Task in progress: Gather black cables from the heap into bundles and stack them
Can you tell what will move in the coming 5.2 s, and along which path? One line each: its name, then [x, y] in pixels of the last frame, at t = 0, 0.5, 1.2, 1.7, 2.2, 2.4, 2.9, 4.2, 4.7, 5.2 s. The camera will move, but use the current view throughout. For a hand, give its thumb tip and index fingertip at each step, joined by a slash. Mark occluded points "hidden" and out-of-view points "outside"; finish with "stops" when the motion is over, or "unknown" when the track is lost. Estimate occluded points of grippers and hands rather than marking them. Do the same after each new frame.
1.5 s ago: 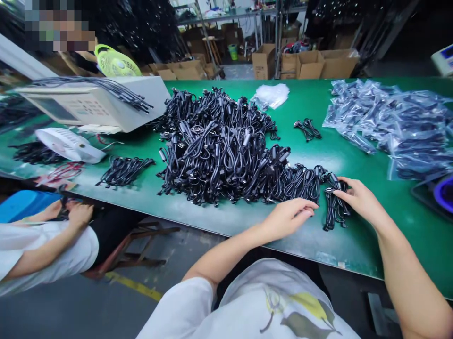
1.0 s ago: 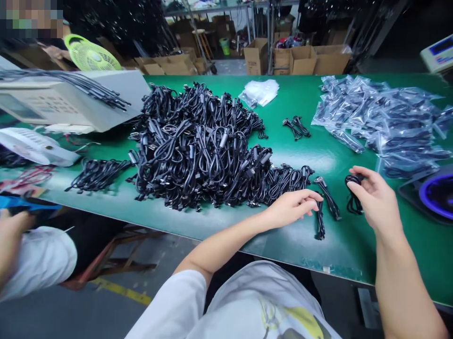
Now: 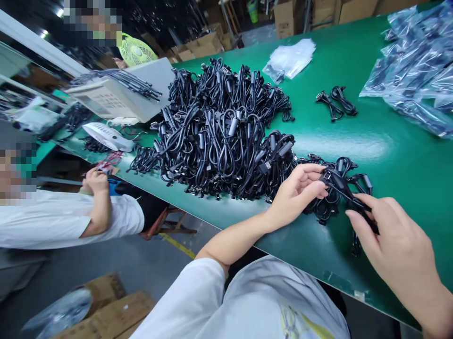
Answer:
bundle of black cables: [348, 196] [344, 196] [336, 205] [335, 206] [339, 209] [336, 207] [348, 229] [405, 219] hidden hidden
left hand: [324, 185]/[323, 171] [329, 197]/[335, 175] [333, 198]/[321, 177] [329, 200]/[326, 180] [334, 204]/[328, 184] [333, 204]/[328, 182] [342, 212]/[341, 188] [343, 223]/[345, 239] [349, 219]/[349, 228] [344, 210]/[349, 205]
right hand: [349, 215]/[353, 198] [355, 218]/[345, 209] [341, 220]/[337, 211] [337, 222]/[334, 213] [340, 225]/[340, 211] [336, 226]/[334, 213] [339, 221]/[327, 222] [392, 207]/[402, 214] unknown

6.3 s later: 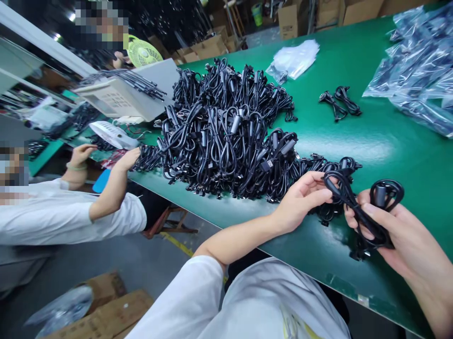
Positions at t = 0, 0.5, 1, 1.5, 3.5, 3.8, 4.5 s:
bundle of black cables: [382, 209] [363, 217] [360, 217] [366, 215] hidden hidden [392, 218]
coiled black cable: [348, 202] [345, 219] [348, 221] [350, 220] hidden hidden hidden
coiled black cable: [360, 228] [360, 228] [360, 228] [360, 228] [360, 228] [361, 211] [357, 238]
left hand: [335, 193]/[330, 184] [338, 205]/[325, 195] [335, 196]/[328, 181] [340, 201]/[333, 186] [364, 271]/[366, 244] [366, 271]/[359, 240] [345, 210]/[335, 198]
right hand: [361, 204]/[361, 208] [349, 228]/[339, 214] [349, 220]/[337, 225] [351, 218]/[340, 209] unknown

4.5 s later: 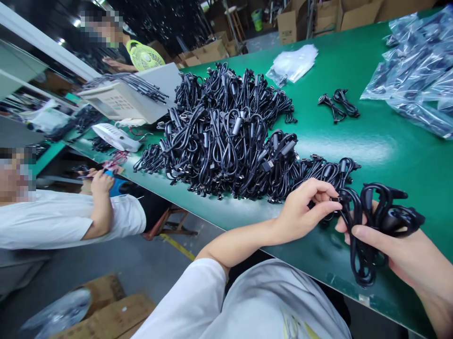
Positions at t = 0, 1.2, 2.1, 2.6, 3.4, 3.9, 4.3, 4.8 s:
bundle of black cables: [389, 217] [413, 204] [411, 208] [419, 206] [375, 222] [389, 215] [396, 217] [367, 211]
coiled black cable: [356, 235] [380, 204] [384, 211] [389, 208] [340, 219] [351, 220] [355, 228] [348, 211]
left hand: [344, 208]/[334, 197] [360, 235]/[343, 221] [363, 248]/[353, 235] [366, 263]/[356, 238] [341, 206]/[338, 199] [354, 225]/[353, 204] [353, 229]/[350, 201] [344, 208]/[343, 190]
right hand: [351, 230]/[346, 221] [376, 196]/[378, 194] [391, 201]/[382, 195] [392, 200]/[386, 196] [336, 227]/[347, 221] [347, 213]/[361, 210] [361, 211]/[369, 208] [345, 216]/[341, 204]

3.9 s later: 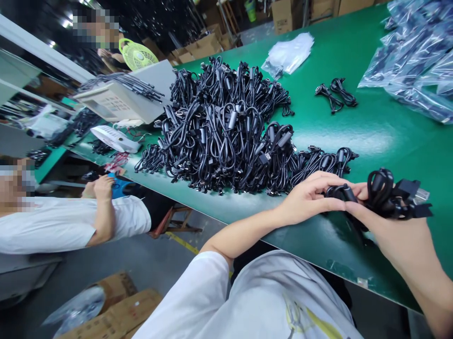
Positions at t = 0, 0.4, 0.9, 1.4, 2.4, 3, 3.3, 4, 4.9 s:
bundle of black cables: [386, 200] [393, 201] [364, 197] [438, 179] [376, 199] [356, 196] [357, 201] [358, 203] [399, 188]
coiled black cable: [348, 207] [352, 214] [347, 198] hidden hidden hidden hidden hidden hidden
coiled black cable: [342, 161] [342, 161] [342, 161] [344, 166] [364, 185] [330, 189] [332, 197] [332, 201] [359, 182]
left hand: [350, 210]/[350, 190] [350, 214]/[347, 188] [341, 195]/[340, 178] [349, 198]/[346, 173] [361, 213]/[360, 196] [338, 176]/[324, 178] [343, 185]/[323, 179] [336, 178]/[327, 169] [357, 206]/[357, 204]
right hand: [345, 200]/[358, 197] [358, 197]/[366, 194] [343, 203]/[339, 192] [410, 175]/[405, 160] [365, 187]/[359, 189] [330, 205]/[331, 189] [330, 205]/[333, 191] [337, 203]/[337, 193] [368, 188]/[372, 184]

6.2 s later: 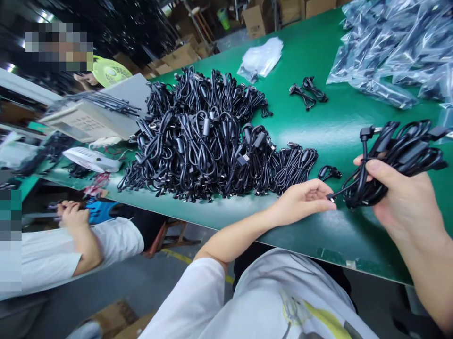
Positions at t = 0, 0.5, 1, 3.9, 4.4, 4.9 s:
bundle of black cables: [393, 162] [396, 163] hidden [321, 71] stops
coiled black cable: [360, 171] [363, 167] [328, 192] hidden hidden hidden
small bunch of black cables: hidden hidden hidden [259, 104] [256, 104] [303, 102]
left hand: [343, 212]/[332, 200] [340, 214]/[342, 204] [310, 193]/[323, 178] unknown

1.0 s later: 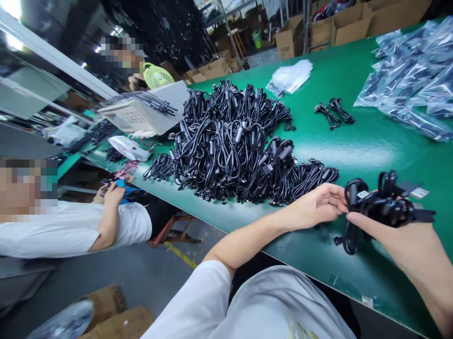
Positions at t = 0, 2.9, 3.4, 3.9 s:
small bunch of black cables: hidden [284, 118] [282, 118] [332, 123]

